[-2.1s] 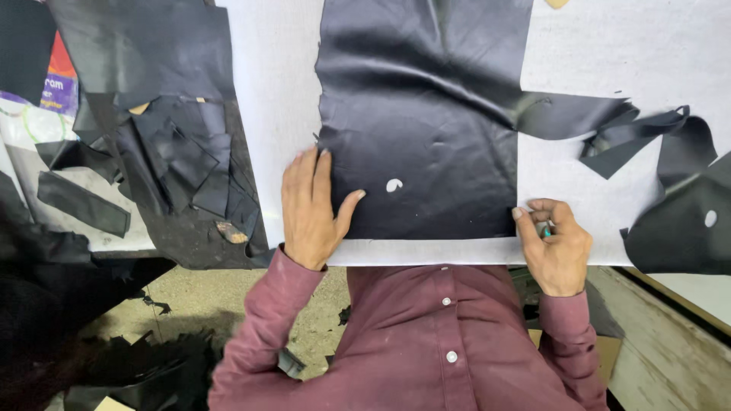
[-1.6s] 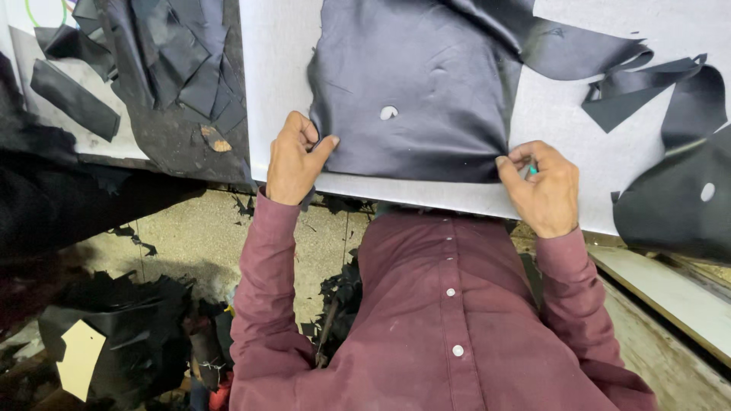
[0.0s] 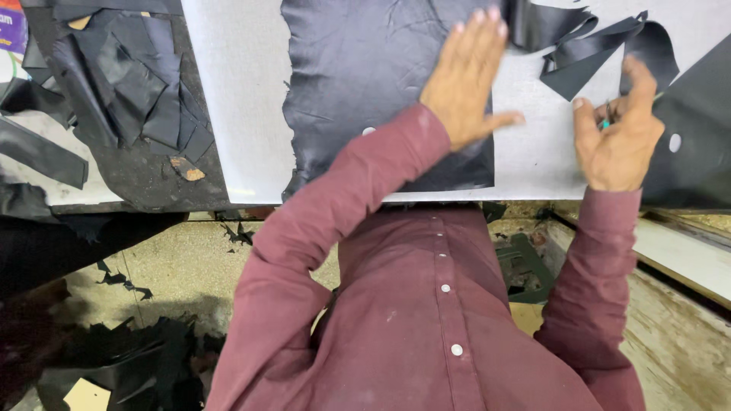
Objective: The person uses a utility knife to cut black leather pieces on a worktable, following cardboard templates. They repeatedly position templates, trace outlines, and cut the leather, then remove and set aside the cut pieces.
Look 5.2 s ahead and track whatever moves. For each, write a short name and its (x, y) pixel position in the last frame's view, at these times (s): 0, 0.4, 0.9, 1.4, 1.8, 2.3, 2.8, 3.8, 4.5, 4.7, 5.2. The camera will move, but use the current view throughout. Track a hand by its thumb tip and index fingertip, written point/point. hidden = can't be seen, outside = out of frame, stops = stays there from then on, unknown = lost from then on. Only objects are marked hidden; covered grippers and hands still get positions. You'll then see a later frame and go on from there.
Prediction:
large black leather hide with a hole: (383, 74) (404, 59) (404, 59) (377, 69) (357, 22) (308, 40) (324, 55) (529, 128) outside (390, 14) (392, 16)
teal utility knife: (605, 122) (611, 61) outside outside outside outside (578, 57) hidden (588, 207) (581, 191) (538, 52)
dark leather offcut strip: (588, 59) (573, 60) (662, 9) (633, 29) (633, 29) (633, 29) (633, 29) hidden hidden hidden hidden
left hand: (523, 112)/(495, 32) (433, 72)/outside (478, 211)/(463, 163) (320, 152)/(304, 156) (265, 120)/(255, 105) (345, 143)/(320, 164) (346, 164)/(322, 188) (311, 195)/(289, 209) (287, 70)/(276, 55) (293, 109)/(282, 85) (299, 85)/(287, 43)
right hand: (582, 107)/(619, 68) (584, 50)/(602, 46) outside outside outside outside (535, 65)/(561, 28) (702, 139)/(700, 136) (555, 179)/(559, 168) (544, 171)/(546, 157) outside/(537, 8)

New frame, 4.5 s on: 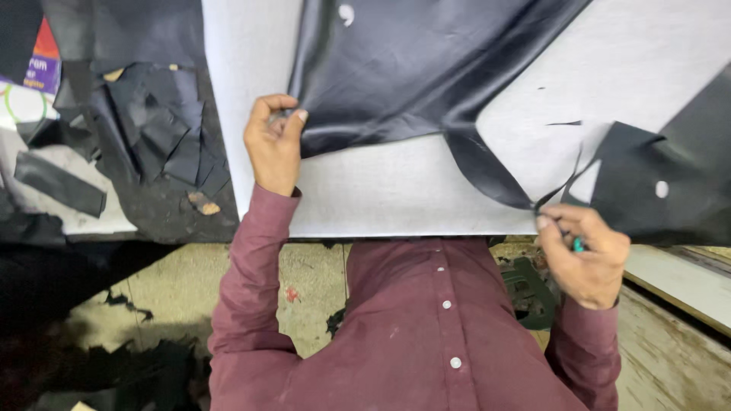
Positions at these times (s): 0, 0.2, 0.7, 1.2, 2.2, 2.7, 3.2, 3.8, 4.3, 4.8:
large black leather hide with a hole: (423, 57) (409, 78) (415, 79) (449, 60) (442, 75) (449, 82) (448, 84) (440, 50) stops
teal utility knife: (578, 244) (572, 228) (528, 103) (610, 105) (640, 74) (654, 80) (656, 96) (495, 170) (559, 117) (576, 112)
left hand: (302, 115)/(293, 102) (306, 148)/(297, 128) (313, 128)/(304, 92) (313, 125)/(312, 81) (468, 174)/(478, 167) (428, 128)/(377, 67) (601, 167)/(593, 79) (366, 96)/(313, 39) (376, 160)/(329, 112) (152, 54)/(105, 42)
right hand: (547, 217)/(550, 207) (538, 209)/(539, 196) (529, 52)/(526, 66) (691, 64)/(645, 109) (610, 73)/(628, 72) (619, 88)/(641, 87) (639, 100)/(651, 75) (438, 160)/(448, 117) (520, 120)/(572, 68) (546, 117)/(594, 76)

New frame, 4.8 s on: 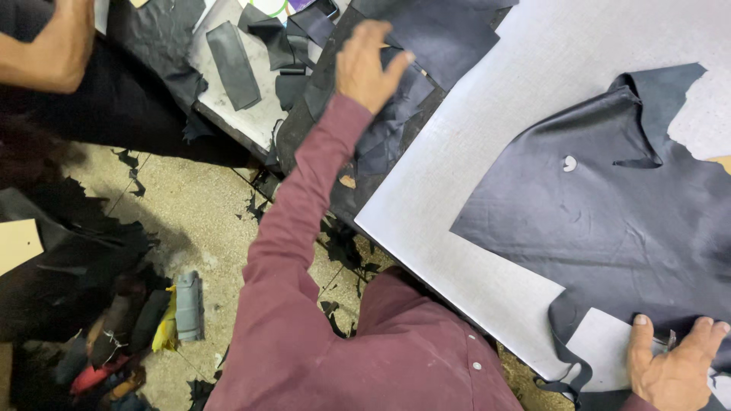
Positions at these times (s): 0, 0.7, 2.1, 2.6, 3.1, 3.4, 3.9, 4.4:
teal utility knife: (670, 341) (671, 353) hidden hidden outside (600, 340) (605, 359) (608, 358)
cardboard template with handwriting: hidden hidden outside outside (729, 316) (595, 257) (567, 251) (567, 253)
dark leather panel with orange marking: (440, 34) (434, 36) (428, 58) stops
left hand: (409, 57)/(388, 26) outside (448, 115)/(453, 64) (617, 364)/(638, 282) (498, 244)/(495, 187) (480, 261)/(495, 214) (456, 240)/(462, 222) (449, 235)/(453, 225)
right hand: (641, 325)/(706, 326) (638, 328)/(701, 335) outside unknown

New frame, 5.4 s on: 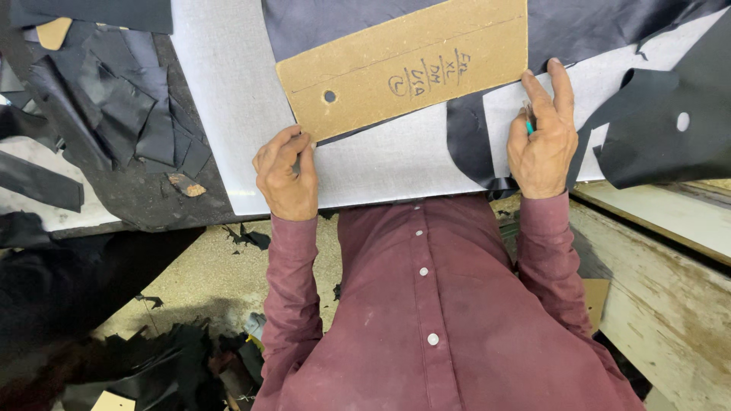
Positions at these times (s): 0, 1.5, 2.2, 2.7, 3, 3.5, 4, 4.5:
teal utility knife: (529, 123) (536, 120) (543, 118) (373, 136) (391, 137) (629, 77) (555, 87) (533, 3)
cardboard template with handwriting: (411, 69) (409, 61) (377, 79) (410, 61) stops
left hand: (309, 145)/(306, 137) (312, 139)/(311, 132) (309, 144)/(301, 128) (351, 78)/(388, 51) (364, 75)/(416, 42) (345, 94)/(393, 58) (417, 85)/(449, 38) (435, 101)/(499, 18)
right hand: (528, 113)/(527, 79) (537, 112)/(531, 79) (535, 117)/(549, 80) (394, 146)/(369, 132) (339, 160)/(311, 141) (549, 90)/(526, 77) (547, 80)/(554, 62) (539, 30)/(538, 1)

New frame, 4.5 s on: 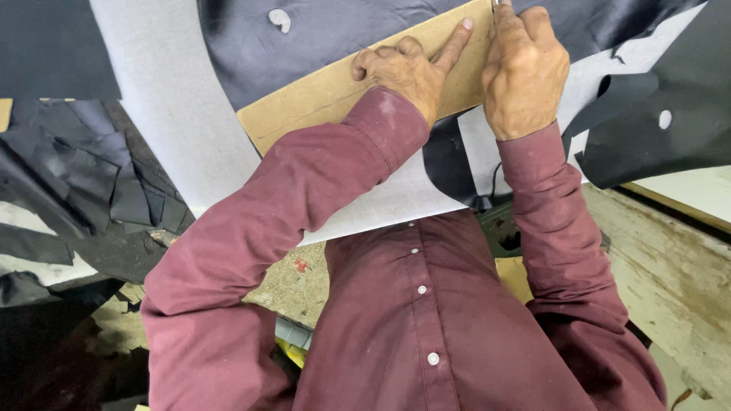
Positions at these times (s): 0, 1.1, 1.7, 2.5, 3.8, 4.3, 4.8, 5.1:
teal utility knife: (498, 9) (312, 77) (459, 31) outside (394, 271) (480, 184) (416, 176) (394, 148)
cardboard template with handwriting: (360, 86) (360, 86) (360, 86) (360, 86) (360, 86) (331, 214) (299, 244) (261, 230)
glossy black rectangular leather panel: hidden hidden hidden hidden hidden (399, 85) (415, 56) (303, 62)
left hand: (409, 113)/(466, 21) (410, 196)/(372, 119) (404, 209)/(366, 129) (391, 202)/(358, 121) unknown
right hand: (508, 37)/(503, 7) (302, 98)/(281, 89) (394, 71)/(363, 45) outside (393, 252)/(402, 240) (462, 169)/(480, 151) (405, 157)/(409, 131) (381, 128)/(385, 97)

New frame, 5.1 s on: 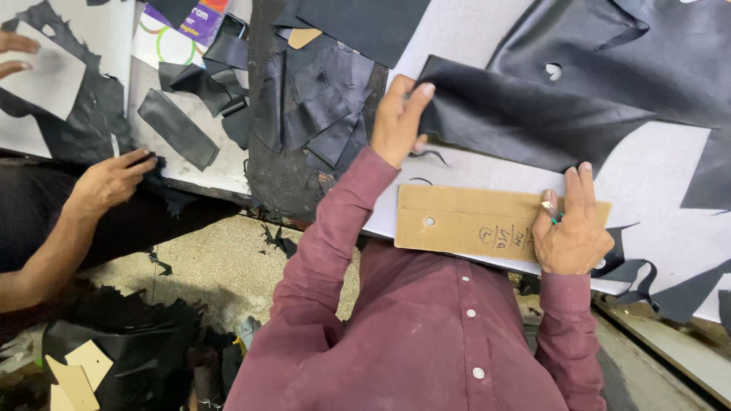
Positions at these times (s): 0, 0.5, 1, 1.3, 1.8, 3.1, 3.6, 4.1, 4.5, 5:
teal utility knife: (553, 215) (546, 169) outside (589, 246) (599, 181) (625, 188) (608, 162) (602, 178) (596, 184) (593, 187)
glossy black rectangular leather panel: (525, 116) (481, 176) outside (505, 244) (502, 140) hidden hidden hidden hidden hidden
dark leather panel with orange marking: (360, 25) (360, 25) (360, 25) (360, 25) outside (505, 138) (494, 133) (499, 126) (490, 151) (487, 154)
left hand: (436, 96)/(430, 105) (447, 174)/(427, 157) (452, 192)/(438, 123) (499, 222)/(495, 199) (395, 37)/(384, 21) (433, 183)/(414, 133) (424, 130)/(425, 78) (545, 172)/(653, 95) outside outside
right hand: (549, 194)/(571, 171) (517, 167)/(521, 147) (669, 203)/(681, 183) (537, 246)/(548, 230) (581, 159)/(605, 137) (594, 171)/(634, 166) (580, 154)/(608, 158) (573, 168)/(595, 160) (569, 167)/(591, 166) (570, 169)/(586, 170)

